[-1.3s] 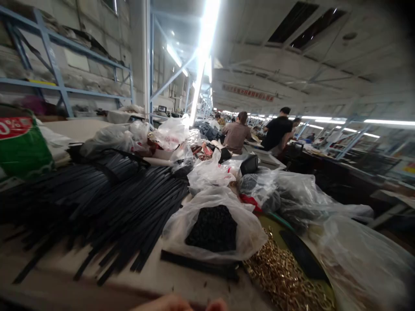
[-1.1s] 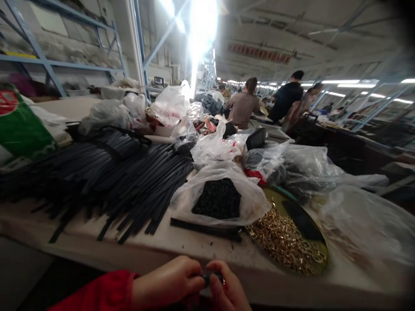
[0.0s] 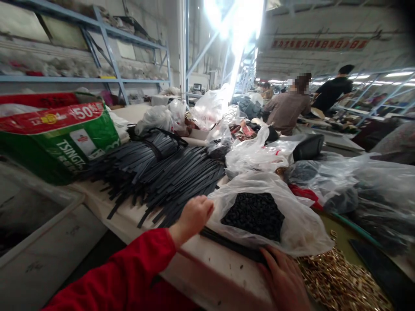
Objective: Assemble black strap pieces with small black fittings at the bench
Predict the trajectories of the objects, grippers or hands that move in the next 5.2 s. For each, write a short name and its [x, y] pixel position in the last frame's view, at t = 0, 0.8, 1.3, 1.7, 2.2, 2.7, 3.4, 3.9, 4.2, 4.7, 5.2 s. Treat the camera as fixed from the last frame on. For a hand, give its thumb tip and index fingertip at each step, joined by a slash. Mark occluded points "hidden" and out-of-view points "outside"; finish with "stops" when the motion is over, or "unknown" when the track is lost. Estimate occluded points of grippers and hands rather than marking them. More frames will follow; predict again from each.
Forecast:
flat black strap: hidden [233, 242] [239, 270] [233, 241] [228, 228] [228, 226] [241, 239] [242, 243] [250, 245] [243, 270] [260, 264]
small black loop fitting: hidden hidden hidden hidden hidden hidden [269, 227] [265, 230] [260, 244] [246, 271] hidden
left hand: [214, 209]/[211, 210] [206, 241]/[206, 244] [239, 277]/[245, 278] [237, 244]/[240, 246] [231, 228]/[233, 232] [231, 227]/[232, 230] [240, 247]/[245, 248] [240, 251]/[241, 261] [248, 245]/[242, 258] [243, 275]/[240, 289] [257, 263]/[255, 270]
right hand: [259, 265]/[261, 250] [286, 274]/[273, 251] [275, 247]/[265, 245] [273, 221]/[270, 217] [266, 221]/[262, 217] [259, 215]/[252, 212] [271, 228]/[274, 228] [268, 233]/[268, 229] [265, 246]/[264, 238] [251, 273]/[248, 266] [301, 266]/[298, 266]

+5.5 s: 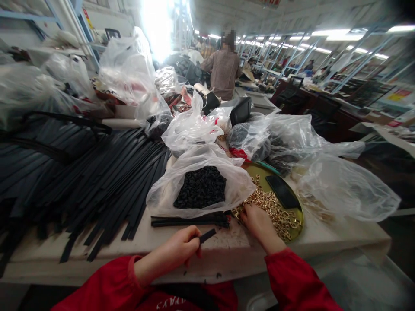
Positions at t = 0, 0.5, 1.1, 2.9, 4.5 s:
flat black strap: [204, 238] [202, 231] [188, 227] [181, 242] [174, 228]
gold metal buckle: hidden [236, 221] [195, 228] [182, 242] hidden
left hand: [200, 242]/[203, 246] [201, 239]/[202, 246] [195, 231]/[195, 233] [186, 242]/[183, 247] [176, 233]/[177, 234]
right hand: [244, 212]/[243, 215] [239, 215]/[237, 218] [194, 231]/[196, 236] [187, 221]/[186, 225] [207, 187]/[207, 189]

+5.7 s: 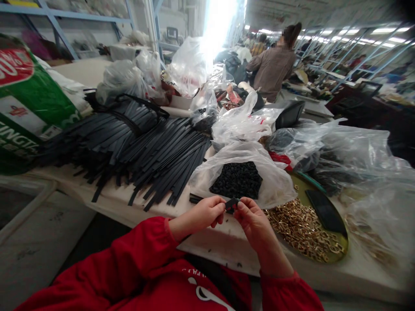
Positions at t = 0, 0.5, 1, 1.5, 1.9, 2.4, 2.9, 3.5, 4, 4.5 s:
flat black strap: [226, 206] [212, 215] [227, 202] [226, 212] [228, 216] [223, 213] [222, 224] [222, 234] [221, 235] [223, 240]
gold metal buckle: hidden [223, 206] [225, 209] [226, 212] [226, 216] [228, 215] [232, 223] [228, 230] hidden hidden
small black loop fitting: [237, 203] [235, 199] [234, 200] [232, 211] [236, 215] hidden hidden hidden hidden hidden
left hand: [227, 205]/[230, 211] [224, 207]/[228, 209] [226, 202]/[223, 211] [223, 214]/[222, 219] [228, 221]/[233, 220] [226, 216]/[224, 213] [227, 228]/[227, 227] [224, 243]/[235, 234] [218, 239]/[214, 251] [221, 240]/[216, 254]
right hand: [239, 204]/[242, 202] [237, 203]/[240, 200] [237, 202]/[240, 199] [235, 212]/[236, 211] [236, 216]/[235, 216] [232, 218]/[227, 215] [231, 225]/[238, 231] [229, 232]/[230, 233] [228, 235]/[226, 237] [230, 240]/[228, 241]

